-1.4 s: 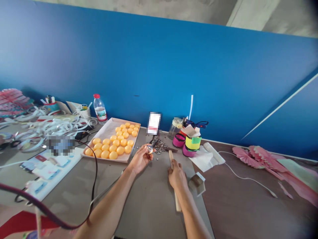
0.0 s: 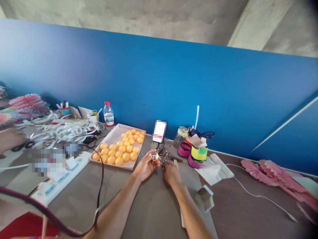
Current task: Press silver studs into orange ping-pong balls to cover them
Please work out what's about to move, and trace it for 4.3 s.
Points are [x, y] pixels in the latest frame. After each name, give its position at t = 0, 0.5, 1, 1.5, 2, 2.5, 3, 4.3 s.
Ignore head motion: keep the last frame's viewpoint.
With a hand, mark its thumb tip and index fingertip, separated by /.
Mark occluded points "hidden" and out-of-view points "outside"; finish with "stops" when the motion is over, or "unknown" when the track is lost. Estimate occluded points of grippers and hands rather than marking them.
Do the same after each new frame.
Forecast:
orange ping-pong ball with silver studs: [156, 156] [157, 157] [157, 157] [159, 160] stops
left hand: [153, 154]/[156, 151] [155, 156]/[157, 152] [156, 157]/[157, 151] [158, 158]/[159, 152] [159, 158]/[160, 155] [159, 158]/[162, 154] [160, 158]/[162, 153] [160, 159]/[161, 156]
right hand: [165, 168]/[161, 166] [164, 168]/[161, 168] [166, 166]/[163, 166] [166, 161]/[166, 161] [165, 162]/[164, 163] [163, 163]/[162, 164] stops

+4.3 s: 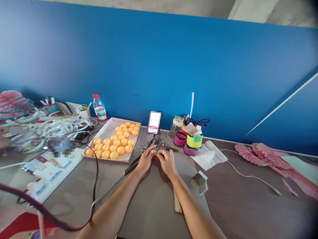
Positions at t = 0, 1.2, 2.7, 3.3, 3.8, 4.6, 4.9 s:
left hand: [155, 150]/[156, 147] [156, 151]/[156, 148] [150, 146]/[152, 144] [152, 148]/[153, 144] [154, 150]/[154, 145] stops
right hand: [157, 155]/[157, 157] [158, 155]/[158, 157] [163, 151]/[160, 151] [163, 151]/[164, 149] [163, 153]/[162, 151] [160, 152]/[161, 151] [160, 152]/[160, 153]

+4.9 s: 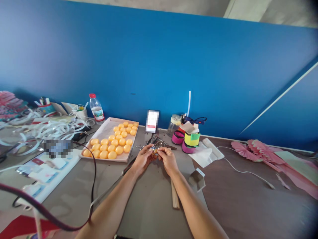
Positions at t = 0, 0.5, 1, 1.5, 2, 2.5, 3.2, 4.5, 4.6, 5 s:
orange ping-pong ball with silver studs: [154, 151] [154, 152] [154, 151] [155, 153] [149, 147] [149, 147] [152, 149] [155, 151] stops
left hand: [154, 150]/[154, 145] [155, 151]/[155, 146] [155, 151]/[155, 146] [156, 153]/[156, 148] [149, 145]/[148, 142] [147, 145]/[147, 142] [152, 148]/[152, 144] [154, 150]/[155, 145] stops
right hand: [158, 151]/[158, 151] [157, 152]/[157, 153] [156, 153]/[158, 154] [157, 151]/[159, 154] [165, 148]/[163, 146] [164, 158]/[161, 158] [163, 152]/[161, 151] [158, 152]/[158, 152] stops

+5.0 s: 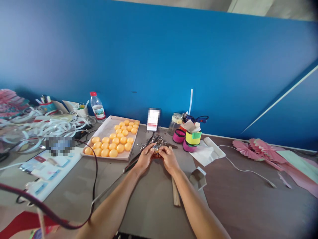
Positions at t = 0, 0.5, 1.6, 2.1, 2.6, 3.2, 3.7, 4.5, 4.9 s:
left hand: [156, 149]/[157, 145] [151, 145]/[152, 142] [154, 148]/[155, 143] [155, 148]/[156, 144] [156, 150]/[157, 144] [158, 150]/[159, 146] [150, 144]/[150, 141] stops
right hand: [158, 151]/[160, 151] [161, 153]/[159, 151] [161, 149]/[161, 146] [160, 150]/[159, 149] [158, 152]/[159, 152] [158, 152]/[160, 153] [162, 156]/[160, 156] [161, 152]/[161, 152] [159, 150]/[159, 150]

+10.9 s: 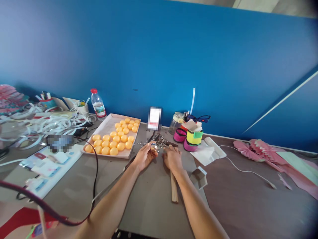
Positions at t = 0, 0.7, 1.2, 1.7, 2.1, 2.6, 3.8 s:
right hand: [165, 153]/[163, 150] [166, 152]/[162, 153] [157, 156]/[155, 156] [158, 155]/[155, 154] [157, 156]/[155, 156] [159, 148]/[159, 149] [158, 152]/[160, 152]

